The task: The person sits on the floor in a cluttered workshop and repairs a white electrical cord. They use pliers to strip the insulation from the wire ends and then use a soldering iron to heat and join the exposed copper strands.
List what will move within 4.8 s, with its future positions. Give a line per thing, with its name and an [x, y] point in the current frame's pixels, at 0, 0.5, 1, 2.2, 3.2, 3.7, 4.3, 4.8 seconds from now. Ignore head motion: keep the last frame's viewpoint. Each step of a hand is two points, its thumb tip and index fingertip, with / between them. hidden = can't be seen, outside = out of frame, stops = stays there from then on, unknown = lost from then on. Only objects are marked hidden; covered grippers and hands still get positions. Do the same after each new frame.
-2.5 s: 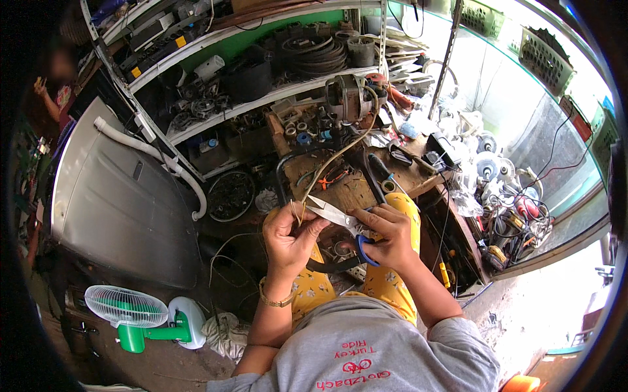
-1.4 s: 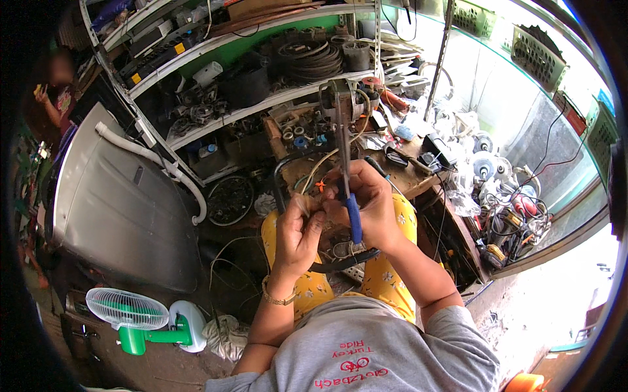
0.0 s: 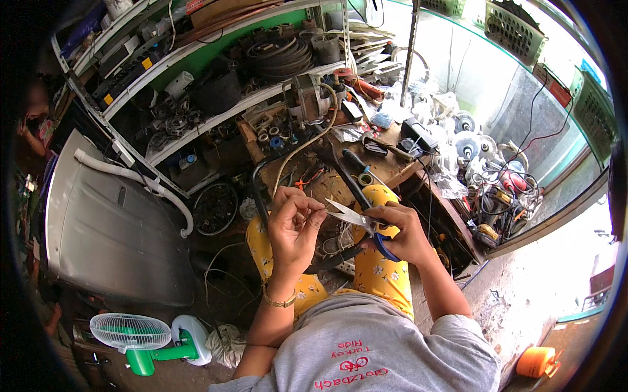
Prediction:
blue-handled scissors: [366, 223] [366, 222] [362, 225] [359, 220] [361, 193] [349, 201] [342, 185] [343, 191]
left hand: [329, 211]/[318, 210] [321, 206]/[319, 208] [324, 208]/[318, 207] [335, 215]/[319, 216] [304, 210]/[298, 203] [303, 207]/[298, 200] [315, 212]/[309, 212] [305, 205]/[303, 205]
right hand: [364, 246]/[367, 214] [363, 246]/[366, 213] [361, 246]/[364, 214] [356, 240]/[362, 208] [347, 219]/[347, 190] [343, 224]/[342, 196] [321, 203]/[323, 176] [326, 210]/[331, 181]

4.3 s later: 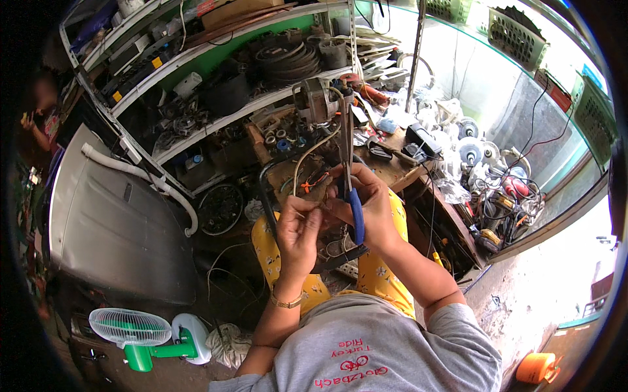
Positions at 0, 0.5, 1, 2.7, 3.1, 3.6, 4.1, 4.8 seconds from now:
blue-handled scissors: [349, 184] [350, 189] [347, 216] [337, 179] [332, 177] [323, 178] [327, 182] [332, 184]
white electrical cord: [309, 152] [308, 151] [303, 153] [309, 156] [305, 158] [297, 162] [298, 161] [302, 159]
left hand: [322, 211]/[317, 210] [312, 203]/[310, 203] [309, 206]/[308, 204] [302, 209]/[304, 210] [314, 217]/[309, 214] [314, 219]/[311, 213] [307, 218]/[302, 215] [299, 216]/[303, 217]
right hand: [329, 201]/[331, 175] [333, 209]/[338, 181] [350, 239]/[349, 209] [317, 207]/[320, 174] [311, 205]/[311, 171] [307, 208]/[306, 175] [311, 206]/[313, 173] [311, 204]/[316, 177]

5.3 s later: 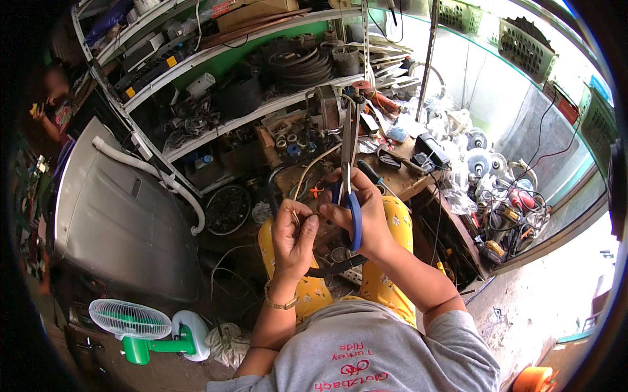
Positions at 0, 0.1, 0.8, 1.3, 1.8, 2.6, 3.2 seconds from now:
blue-handled scissors: [348, 184] [346, 194] [346, 226] [345, 225] [344, 219] [400, 168] [378, 188]
white electrical cord: [316, 161] [316, 161] [315, 161] [323, 158] [324, 158] [305, 168] [311, 169]
left hand: [316, 216]/[309, 217] [310, 214]/[304, 217] [312, 218]/[305, 219] [321, 219]/[302, 223] [321, 211]/[303, 219] [294, 222]/[305, 227] [271, 231]/[283, 223]
right hand: [321, 212]/[328, 178] [324, 218]/[331, 186] [346, 248]/[347, 218] [340, 249]/[344, 219] [338, 246]/[343, 216] [403, 179]/[403, 172] [299, 229]/[299, 223]

